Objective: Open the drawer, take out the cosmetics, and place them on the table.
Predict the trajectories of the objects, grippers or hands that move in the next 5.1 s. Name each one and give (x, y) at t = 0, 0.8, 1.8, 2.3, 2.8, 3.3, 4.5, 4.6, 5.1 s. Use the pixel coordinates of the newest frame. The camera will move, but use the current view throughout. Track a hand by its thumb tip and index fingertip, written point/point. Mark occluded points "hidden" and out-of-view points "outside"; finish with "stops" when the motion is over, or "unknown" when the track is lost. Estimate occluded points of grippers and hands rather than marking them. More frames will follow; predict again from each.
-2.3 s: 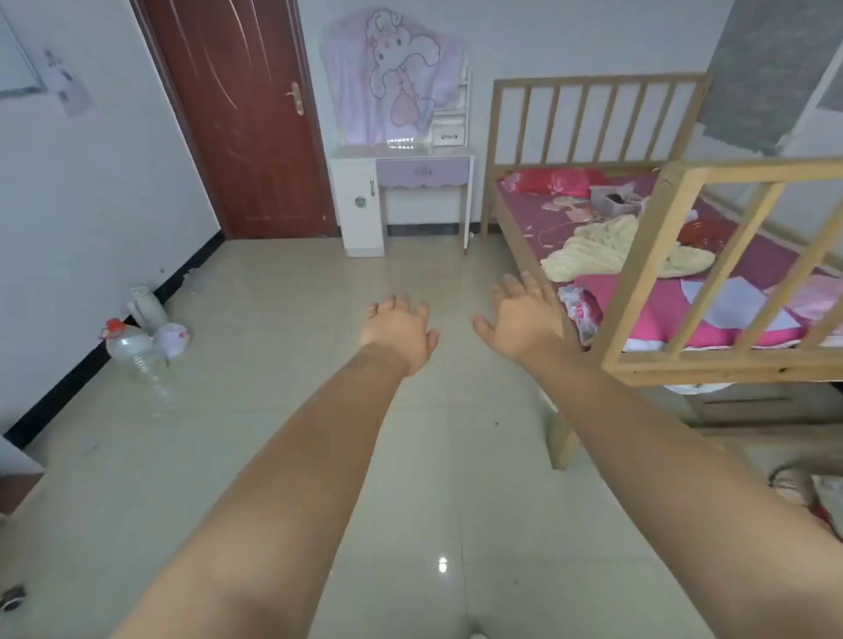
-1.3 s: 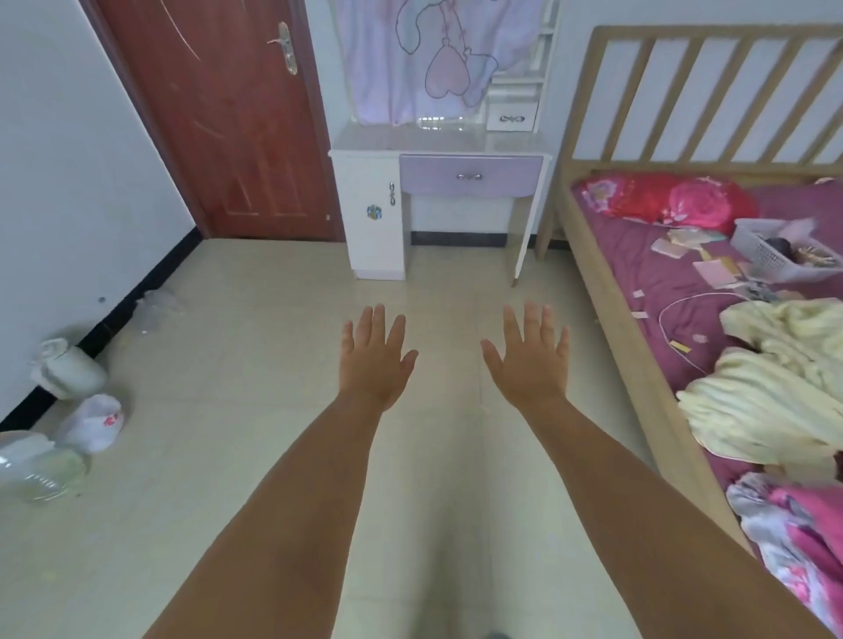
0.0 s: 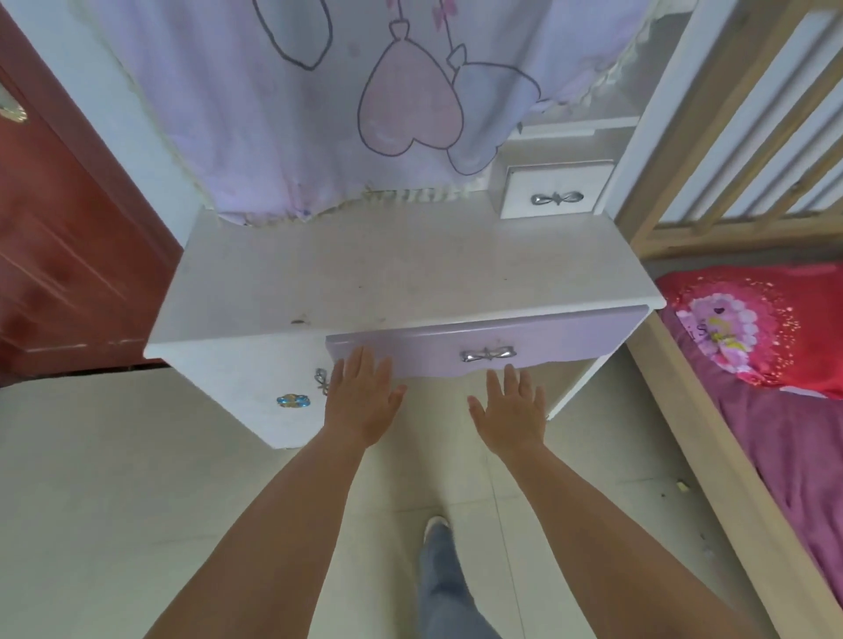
wide lilac-front drawer: (487, 345) (497, 358) (502, 380) (502, 386) (501, 397) stops
square foundation bottle with black cap: hidden hidden (377, 374) (377, 374) (375, 371) (381, 363) (187, 296) (185, 298) (182, 312)
nine-pan brown eyeshadow palette: hidden hidden (439, 366) (439, 366) (416, 377) (401, 380) (229, 313) (229, 316) (235, 319)
left hand: (399, 379)/(384, 349) (398, 368)/(397, 355) (395, 473)/(409, 447) (405, 477)/(409, 451) (372, 394)/(367, 382) (380, 388)/(372, 355) (185, 298)/(173, 288) (185, 301)/(171, 290) (375, 392)/(382, 384)
right hand: (472, 394)/(491, 365) (472, 398)/(483, 392) (519, 459)/(513, 435) (508, 460)/(508, 436) (424, 404)/(425, 387) (413, 403)/(402, 390) (234, 308)/(232, 305) (232, 306)/(232, 303) (422, 366)/(427, 365)

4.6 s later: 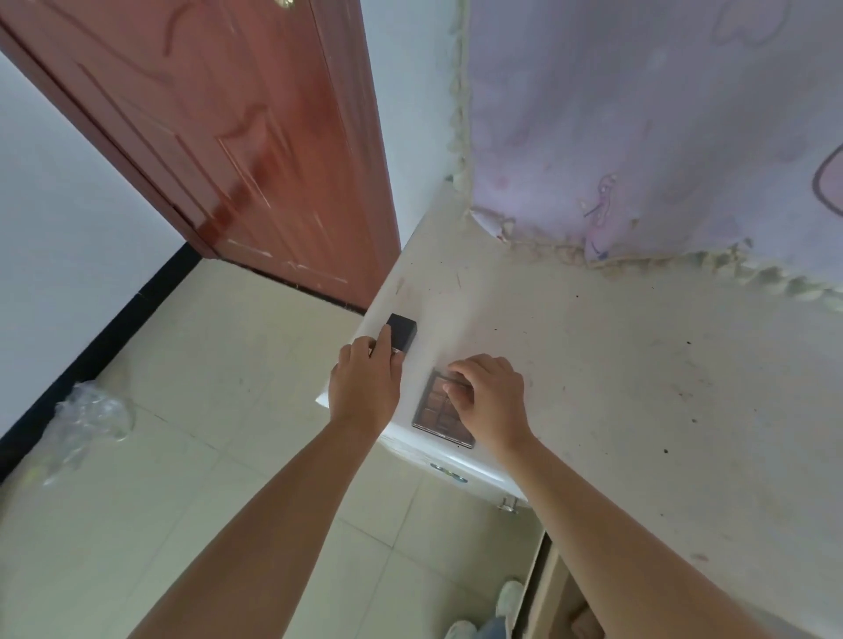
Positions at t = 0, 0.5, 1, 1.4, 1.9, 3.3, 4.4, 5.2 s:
square foundation bottle with black cap: (394, 340) (380, 362) stops
rectangular mirrored makeup case: (761, 626) (761, 626) (740, 626) outside (671, 590) (535, 432) stops
square mirrored compact: outside outside outside outside outside (656, 470) stops
clear pastel palette: outside outside outside outside outside outside outside (774, 531)
left hand: (393, 349)/(380, 318) outside outside/(798, 603) outside outside/(715, 585) outside outside (805, 548)/(805, 485)
right hand: (450, 382)/(451, 371) outside outside outside outside/(830, 592) outside outside outside

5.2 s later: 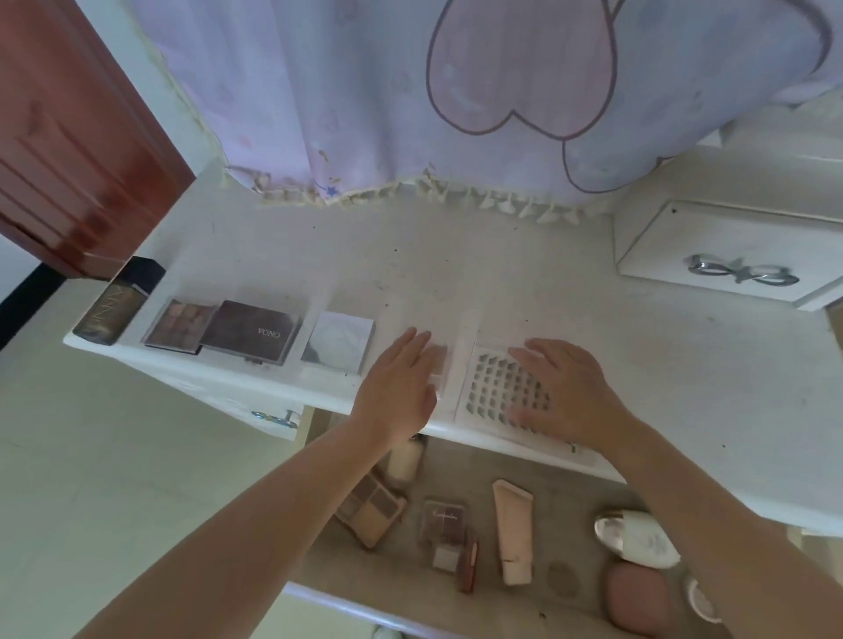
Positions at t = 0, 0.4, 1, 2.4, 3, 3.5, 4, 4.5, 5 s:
clear pastel palette: (424, 369) (403, 367) stops
tan contour palette: (370, 510) (370, 510) (371, 510) (619, 443) (623, 422) stops
small pink blush case: (469, 565) (469, 565) (476, 564) (703, 453) (682, 443) (692, 441) stops
rounded foundation bottle with black cap: (406, 458) (406, 458) (406, 458) hidden hidden (428, 497) (406, 491) (507, 531) (773, 413)
peach cosmetic tube: (514, 531) (514, 531) (514, 531) (514, 531) (514, 531) (514, 531) (511, 518) (605, 571) outside
left hand: (434, 373)/(439, 329) (412, 384)/(414, 337) (367, 539)/(347, 480) (614, 478)/(624, 404) (612, 458)/(623, 378) (452, 525)/(432, 502) (412, 506)/(387, 489) (509, 560)/(498, 482) (791, 440)/(751, 407)
right hand: (501, 404)/(507, 339) (471, 435)/(480, 357) (468, 556)/(481, 534) (710, 437)/(703, 429) (711, 435)/(716, 450) (698, 505)/(695, 533) (500, 549)/(529, 529) (608, 586)/(608, 549) outside

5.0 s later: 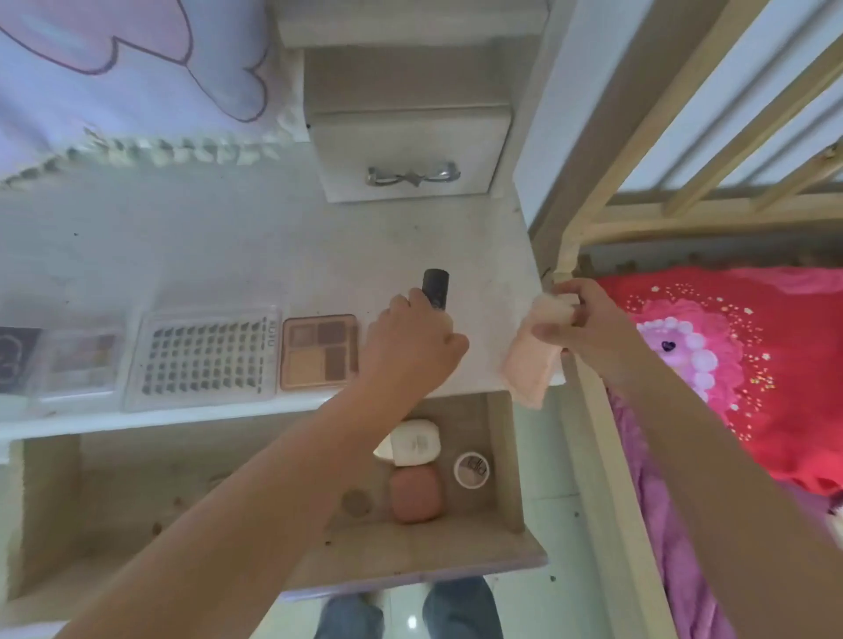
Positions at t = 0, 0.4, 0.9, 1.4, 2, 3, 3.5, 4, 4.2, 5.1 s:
rounded foundation bottle with black cap: (432, 306) (438, 310) (435, 331) stops
peach cosmetic tube: (537, 349) (499, 332) (504, 323) stops
rounded dusty-pink compact: (415, 493) (415, 493) (415, 493) (417, 491) (403, 482) (441, 236) stops
small round white jar: (472, 469) (472, 469) (467, 473) (470, 482) (476, 457) (503, 242) stops
white oval bottle: (410, 443) (410, 443) (410, 443) (410, 443) (410, 443) (410, 443) (415, 481) (422, 471) (402, 480) (378, 253)
tiny clear single eyeshadow: (237, 526) (237, 526) (237, 526) (237, 526) (237, 526) hidden hidden (230, 519) (229, 515) (305, 262)
left hand: (445, 326)/(421, 305) (445, 324)/(423, 306) (374, 509)/(360, 475) (415, 512)/(387, 481) (428, 505)/(387, 459) (461, 231)/(413, 207) (283, 504)/(278, 496) (251, 513)/(206, 498) (253, 512)/(216, 499) (317, 257)/(288, 251)
right hand: (529, 329)/(544, 290) (493, 299)/(494, 280) (466, 491)/(460, 458) (462, 484)/(465, 457) (469, 473)/(478, 435) (492, 248)/(486, 228) (383, 507)/(408, 459) (403, 496)/(433, 463) (370, 509)/(405, 464) (353, 273)/(368, 231)

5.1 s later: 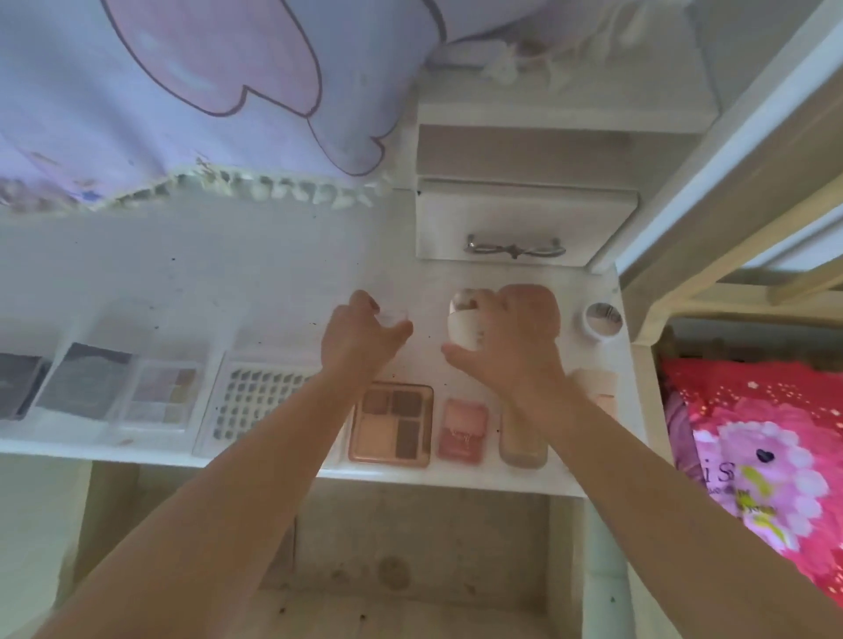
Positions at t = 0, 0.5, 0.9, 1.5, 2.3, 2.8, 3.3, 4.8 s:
wide lilac-front drawer: (336, 560) (336, 560) (336, 560) (336, 560) (336, 560) (336, 560) (347, 535) (339, 479)
tiny clear single eyeshadow: (389, 320) (417, 313) stops
small mauve eyeshadow palette: (281, 553) (277, 544) (275, 537) (271, 527) (361, 318) stops
left hand: (403, 318)/(371, 305) (422, 301)/(400, 292) (274, 477)/(272, 476) (297, 541)/(267, 509) (382, 325)/(341, 296) (370, 367)/(343, 327) outside (271, 478)/(267, 387)
right hand: (441, 346)/(460, 300) (448, 331)/(480, 306) (374, 450)/(378, 435) (381, 554)/(373, 489) (487, 425)/(501, 399) (446, 528)/(441, 496) outside (379, 486)/(394, 402)

